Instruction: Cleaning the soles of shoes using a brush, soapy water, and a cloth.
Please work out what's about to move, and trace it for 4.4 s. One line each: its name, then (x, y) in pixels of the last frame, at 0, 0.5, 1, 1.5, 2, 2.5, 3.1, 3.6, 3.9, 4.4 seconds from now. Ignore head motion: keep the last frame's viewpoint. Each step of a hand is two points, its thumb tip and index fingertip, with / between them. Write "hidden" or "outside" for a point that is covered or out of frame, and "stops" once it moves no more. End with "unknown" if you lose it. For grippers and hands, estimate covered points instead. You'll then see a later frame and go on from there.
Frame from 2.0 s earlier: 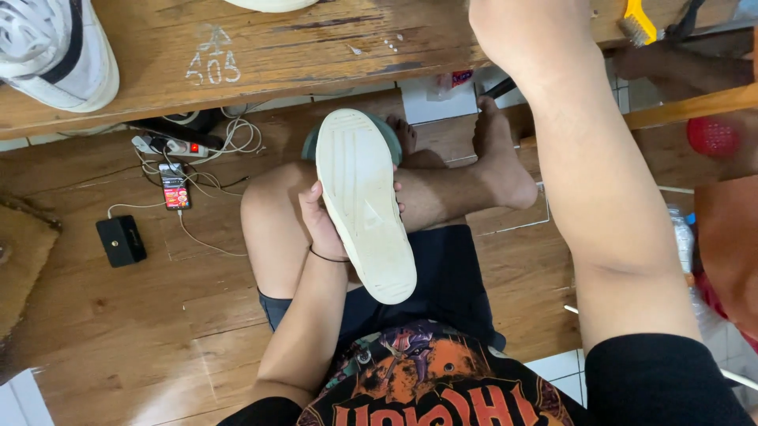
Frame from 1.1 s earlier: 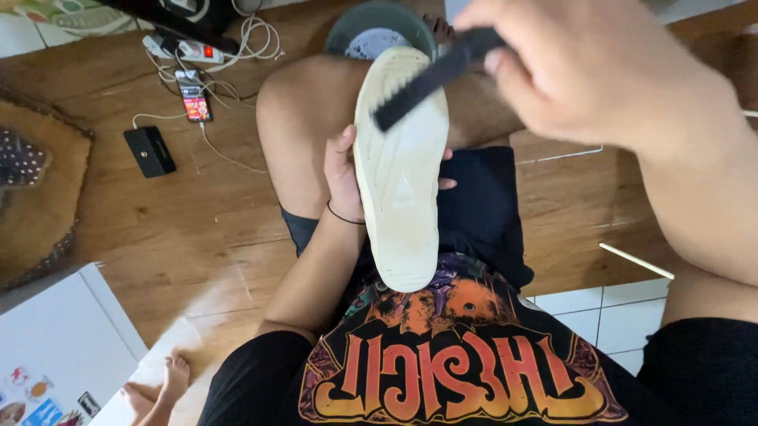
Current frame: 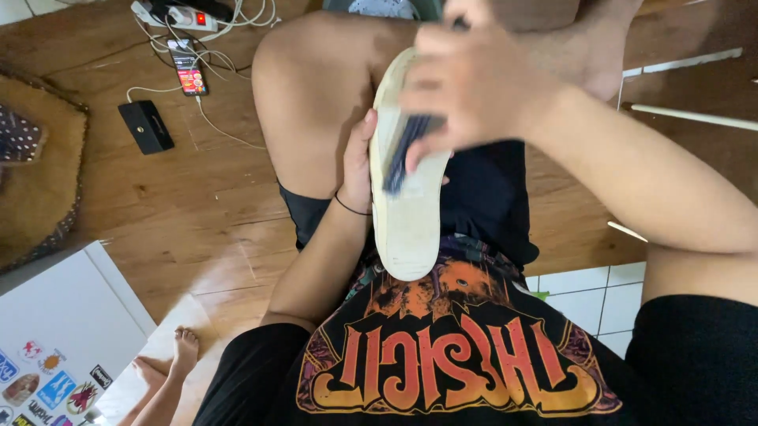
black scrub brush with white bristles: (423, 112) (432, 95) (419, 141) (407, 130) (417, 97) (429, 70) (415, 134) (411, 125) (426, 78) (520, 73)
left hand: (373, 113)/(430, 106) (374, 108)/(432, 97) (383, 105)/(417, 83) (379, 93)/(432, 97) (383, 102)/(423, 94) (383, 93)/(441, 101) (383, 98)/(436, 105) (385, 96)/(434, 98) (386, 101)/(437, 98) (380, 102)/(439, 104)
right hand: (407, 179)/(412, 104) (409, 165)/(426, 83) (405, 213)/(408, 142) (405, 210)/(388, 157) (410, 179)/(368, 129) (414, 163)/(409, 86) (401, 206)/(408, 155) (406, 188)/(395, 126) (410, 166)/(412, 95) (491, 138)/(518, 53)

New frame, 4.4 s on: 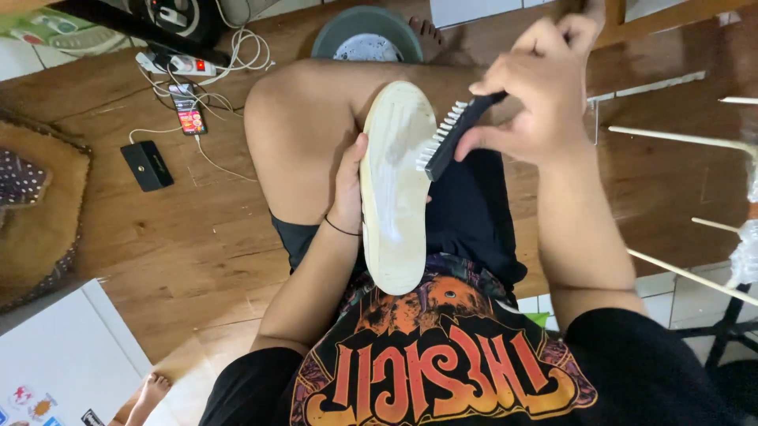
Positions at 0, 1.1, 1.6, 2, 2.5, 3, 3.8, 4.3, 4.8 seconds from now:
white sneaker with cream sole: (397, 187) (376, 157) (378, 163) (384, 170) (379, 170) (376, 166) stops
black scrub brush with white bristles: (483, 106) (484, 164) (456, 177) (464, 148) (461, 149) (461, 150) (443, 176) (433, 187) (435, 189)
left hand: (361, 137)/(418, 136) (326, 142)/(374, 106) (332, 157)/(372, 131) (348, 164)/(378, 132) (352, 178)/(355, 128) (353, 173)/(347, 114) (354, 163)/(338, 111) (346, 159)/(333, 111) (346, 159)/(326, 109)
right hand: (462, 165)/(481, 89) (467, 191)/(479, 156) (427, 202)/(453, 170) (432, 162)/(459, 141) (432, 166)/(456, 141) (430, 169)/(458, 141) (408, 201)/(435, 168) (403, 207)/(428, 177) (402, 204)/(428, 181)

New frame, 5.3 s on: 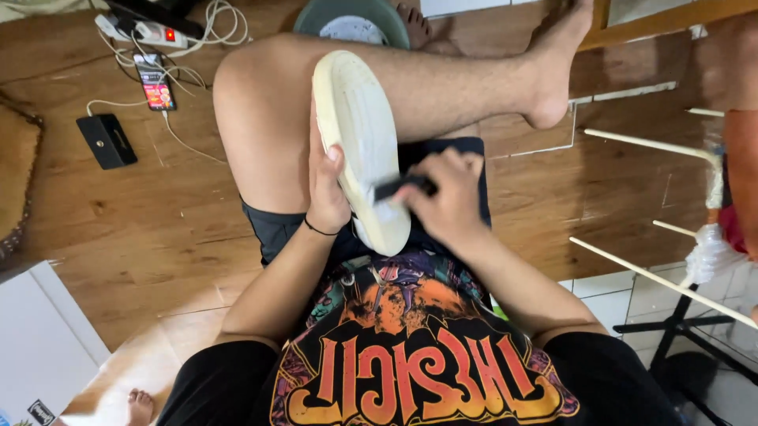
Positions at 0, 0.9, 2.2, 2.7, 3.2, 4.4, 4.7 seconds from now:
white sneaker with cream sole: (360, 151) (368, 165) (380, 167) (381, 163) stops
black scrub brush with white bristles: (422, 182) (427, 177) (447, 124) (413, 84) (406, 104) (408, 110) (429, 127)
left hand: (330, 142)/(314, 89) (341, 148)/(336, 94) (364, 138)/(353, 83) (359, 126)/(370, 76) (359, 126)/(369, 78) (359, 124)/(369, 73) (356, 129)/(363, 74)
right hand: (391, 195)/(413, 174) (402, 202)/(423, 168) (417, 160)/(439, 118) (396, 158)/(407, 91) (392, 173)/(411, 111) (388, 184)/(412, 118) (405, 175)/(419, 124)

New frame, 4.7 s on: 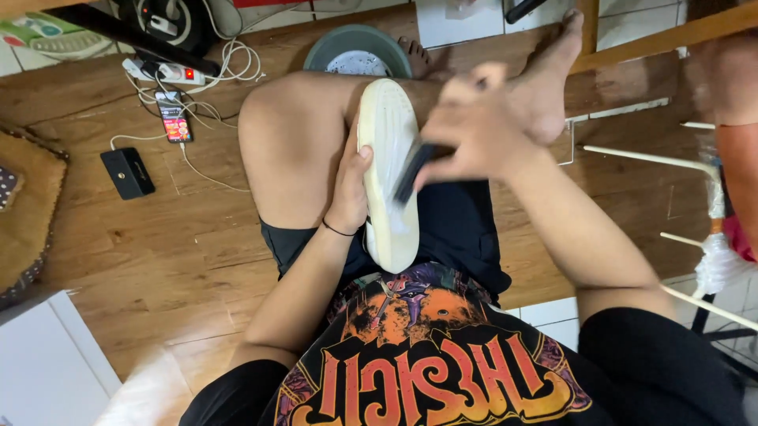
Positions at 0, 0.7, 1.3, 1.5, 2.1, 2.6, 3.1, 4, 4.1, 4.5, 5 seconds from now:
black scrub brush with white bristles: (436, 142) (445, 185) (465, 160) (466, 160) (448, 176) (445, 172) (443, 181) (467, 156) (441, 183) (461, 178) (460, 178)
left hand: (369, 145)/(373, 95) (371, 149)/(363, 99) (372, 154)/(365, 104) (373, 155)/(372, 104) (371, 153)/(369, 106) (368, 153)/(372, 107) (365, 156)/(372, 112) (365, 152)/(372, 107) (363, 150)/(370, 103) (361, 152)/(353, 105) (356, 159)/(350, 113)
right hand: (415, 188)/(427, 140) (423, 222)/(437, 180) (443, 188)/(471, 159) (439, 189)/(464, 155) (430, 220)/(442, 173) (426, 218)/(441, 171) (425, 227)/(444, 182) (442, 190)/(464, 150) (420, 225)/(436, 176) (435, 201)/(460, 170) (432, 192)/(457, 169)

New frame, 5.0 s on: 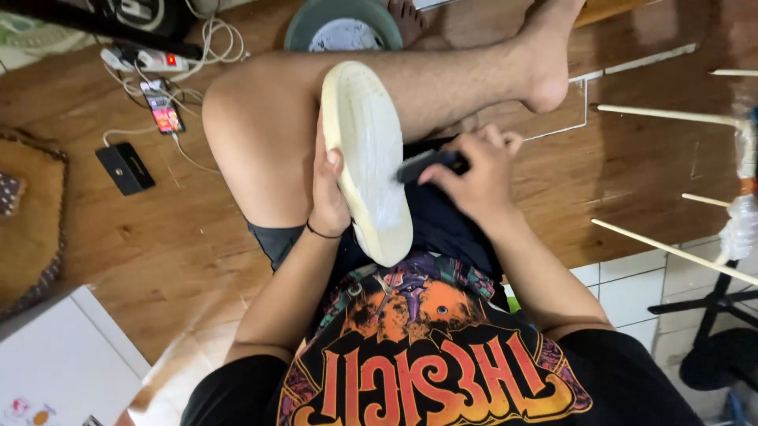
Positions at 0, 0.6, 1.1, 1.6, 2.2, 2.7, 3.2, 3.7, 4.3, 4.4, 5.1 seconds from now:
black scrub brush with white bristles: (448, 161) (422, 193) (415, 187) (419, 184) (435, 170) (438, 167) (434, 175) (429, 183) (447, 149) (429, 174) (411, 153)
right hand: (418, 178)/(445, 150) (390, 218)/(415, 182) (384, 211)/(411, 177) (386, 209)/(414, 175) (402, 179)/(430, 163) (406, 174)/(430, 160) (400, 182)/(424, 166) (400, 194)/(418, 170) (418, 155)/(441, 137) (403, 193)/(421, 163) (392, 192)/(420, 150)

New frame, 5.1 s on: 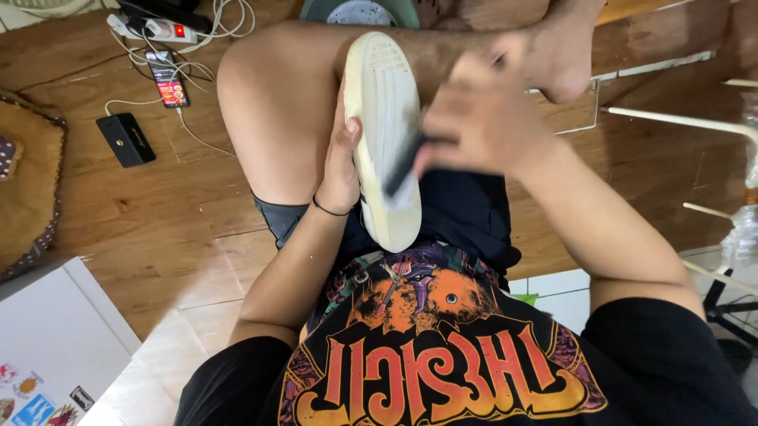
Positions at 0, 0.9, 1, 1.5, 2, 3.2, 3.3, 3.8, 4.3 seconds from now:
black scrub brush with white bristles: (431, 130) (459, 135) (444, 159) (442, 167) (438, 169) (456, 139) (445, 155) (451, 150) (438, 166)
left hand: (354, 119)/(361, 64) (355, 108)/(350, 59) (352, 109)/(349, 62) (349, 108)/(348, 58) (353, 109)/(349, 59) (351, 114)/(346, 63) (348, 115)/(344, 66) (353, 115)/(346, 61) (354, 116)/(349, 59)
right hand: (409, 170)/(440, 129) (423, 154)/(449, 127) (412, 181)/(438, 154) (413, 186)/(435, 159) (414, 190)/(432, 159) (420, 150)/(444, 126) (414, 173)/(434, 142) (421, 166)/(443, 137) (412, 191)/(428, 154)

